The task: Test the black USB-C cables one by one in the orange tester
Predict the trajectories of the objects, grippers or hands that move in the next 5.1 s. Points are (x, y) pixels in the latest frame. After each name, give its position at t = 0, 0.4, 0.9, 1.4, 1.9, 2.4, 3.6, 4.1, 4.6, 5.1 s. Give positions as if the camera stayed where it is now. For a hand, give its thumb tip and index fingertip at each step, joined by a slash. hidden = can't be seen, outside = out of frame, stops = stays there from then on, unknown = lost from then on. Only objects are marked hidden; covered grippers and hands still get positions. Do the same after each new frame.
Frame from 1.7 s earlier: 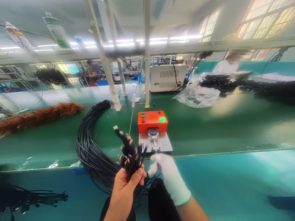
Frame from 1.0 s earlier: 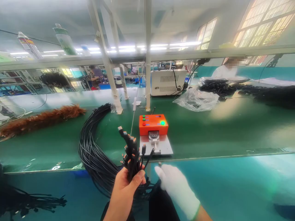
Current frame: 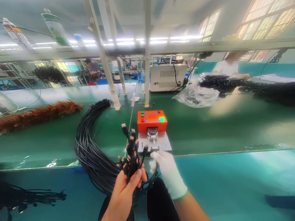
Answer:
black USB-C cable: hidden hidden (152, 160) (158, 170) (156, 168) (162, 170) hidden hidden hidden hidden
black USB-C cable: hidden hidden hidden hidden hidden hidden (139, 143) (141, 145) (160, 157) (158, 171)
left hand: (140, 168)/(145, 169) (140, 168)/(142, 165) (147, 168)/(148, 167) (139, 165)/(139, 164) (138, 166)/(142, 165) (143, 167)/(145, 169) (138, 166)/(139, 167) (137, 167)/(138, 167) (148, 176)/(148, 174) (139, 166)/(140, 164)
right hand: (153, 153)/(155, 161) (152, 152)/(154, 159) (160, 157)/(155, 157) (154, 155)/(155, 163) (153, 152)/(152, 158) (161, 162)/(166, 172) (154, 153)/(151, 158) (153, 153)/(151, 159) (165, 149)/(158, 145) (152, 157)/(153, 163)

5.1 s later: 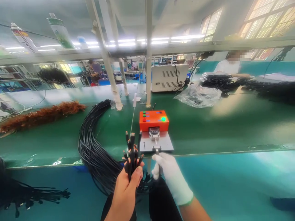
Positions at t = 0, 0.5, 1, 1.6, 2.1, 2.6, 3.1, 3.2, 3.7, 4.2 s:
black USB-C cable: hidden hidden hidden hidden hidden hidden (151, 157) (151, 166) (159, 169) (158, 166)
left hand: (141, 164)/(143, 162) (145, 167)/(145, 161) (145, 166)/(146, 165) (143, 166)/(146, 168) (145, 165)/(148, 167) (145, 163)/(148, 165) (149, 168)/(149, 166) (143, 163)/(144, 162) (141, 163)/(142, 166) (141, 163)/(144, 165)
right hand: (154, 156)/(155, 162) (154, 152)/(154, 157) (165, 158)/(167, 164) (162, 155)/(159, 164) (157, 155)/(157, 161) (155, 154)/(154, 162) (153, 160)/(148, 159) (157, 156)/(151, 158) (156, 153)/(154, 160) (155, 150)/(152, 156)

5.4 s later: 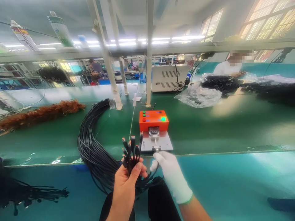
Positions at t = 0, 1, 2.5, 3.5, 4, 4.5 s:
black USB-C cable: (157, 168) (160, 174) hidden hidden hidden hidden
black USB-C cable: hidden (150, 149) (159, 167) (159, 170) (157, 168) (157, 169)
left hand: (140, 162)/(142, 161) (143, 163)/(146, 164) (140, 162)/(143, 159) (142, 166)/(146, 172) (144, 167)/(148, 173) (145, 165)/(146, 165)
right hand: (156, 153)/(156, 164) (159, 160)/(163, 169) (157, 151)/(153, 155) (155, 155)/(157, 162) (152, 150)/(151, 156) (152, 157)/(153, 164)

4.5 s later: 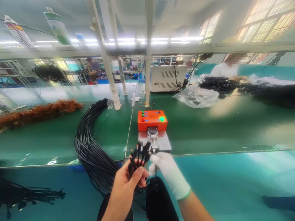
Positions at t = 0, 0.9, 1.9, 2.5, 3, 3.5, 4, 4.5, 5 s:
black USB-C cable: hidden (140, 156) (144, 158) (157, 168) (155, 166) (158, 170) hidden hidden hidden
black USB-C cable: hidden hidden hidden (136, 154) (138, 154) (142, 157) (158, 169) (156, 167) (156, 167)
left hand: (143, 165)/(144, 166) (140, 164)/(141, 164) (144, 165)/(144, 166) (135, 162)/(137, 162) (138, 162)/(140, 162) (140, 162)/(143, 163) (137, 164)/(141, 165) (137, 164)/(142, 167) (137, 165)/(143, 162)

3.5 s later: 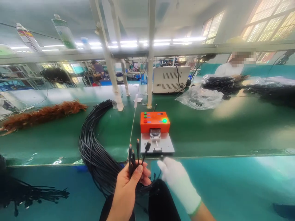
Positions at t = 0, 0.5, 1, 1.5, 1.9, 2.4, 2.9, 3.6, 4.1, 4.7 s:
black USB-C cable: (144, 158) (161, 170) (158, 169) (158, 168) (163, 176) (159, 170) (158, 169) (161, 177) hidden hidden
black USB-C cable: hidden hidden hidden hidden hidden (144, 160) (145, 160) (145, 160) (156, 161) (160, 170)
left hand: (143, 164)/(146, 165) (140, 166)/(143, 166) (139, 165)/(144, 168) (140, 166)/(145, 163) (141, 166)/(147, 169) (143, 169)/(149, 171) (144, 168)/(150, 171) (144, 169)/(150, 172) (155, 173)/(158, 181) (139, 171)/(146, 169)
right hand: (161, 158)/(162, 167) (161, 155)/(157, 163) (157, 154)/(154, 158) (157, 152)/(154, 157) (161, 161)/(161, 170) (157, 154)/(155, 159) (156, 153)/(154, 157) (157, 163)/(161, 171) (160, 156)/(155, 162) (157, 155)/(158, 165)

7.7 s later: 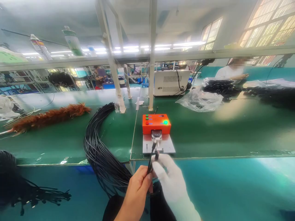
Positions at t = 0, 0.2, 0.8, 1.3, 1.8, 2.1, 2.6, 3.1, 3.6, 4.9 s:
black USB-C cable: (155, 161) (159, 170) (160, 169) (160, 168) hidden hidden hidden hidden hidden hidden
black USB-C cable: hidden (139, 165) (137, 163) (145, 162) (151, 168) (161, 170) (160, 169) (159, 168) hidden hidden
black USB-C cable: hidden (137, 155) (133, 152) (143, 153) (151, 157) (144, 159) (146, 157) (149, 158) (158, 167) (160, 170)
left hand: (152, 171)/(157, 178) (143, 167)/(149, 171) (141, 165)/(147, 166) (147, 167)/(148, 162) (151, 170)/(155, 169) (146, 168)/(149, 166) (147, 168)/(150, 167) (148, 169)/(152, 165) (155, 176)/(157, 184) (151, 174)/(155, 175)
right hand: (157, 161)/(154, 160) (161, 158)/(157, 166) (159, 153)/(156, 159) (158, 151)/(154, 159) (154, 165)/(149, 160) (161, 156)/(160, 166) (156, 154)/(157, 162) (156, 154)/(156, 159) (163, 158)/(159, 155) (160, 153)/(156, 157)

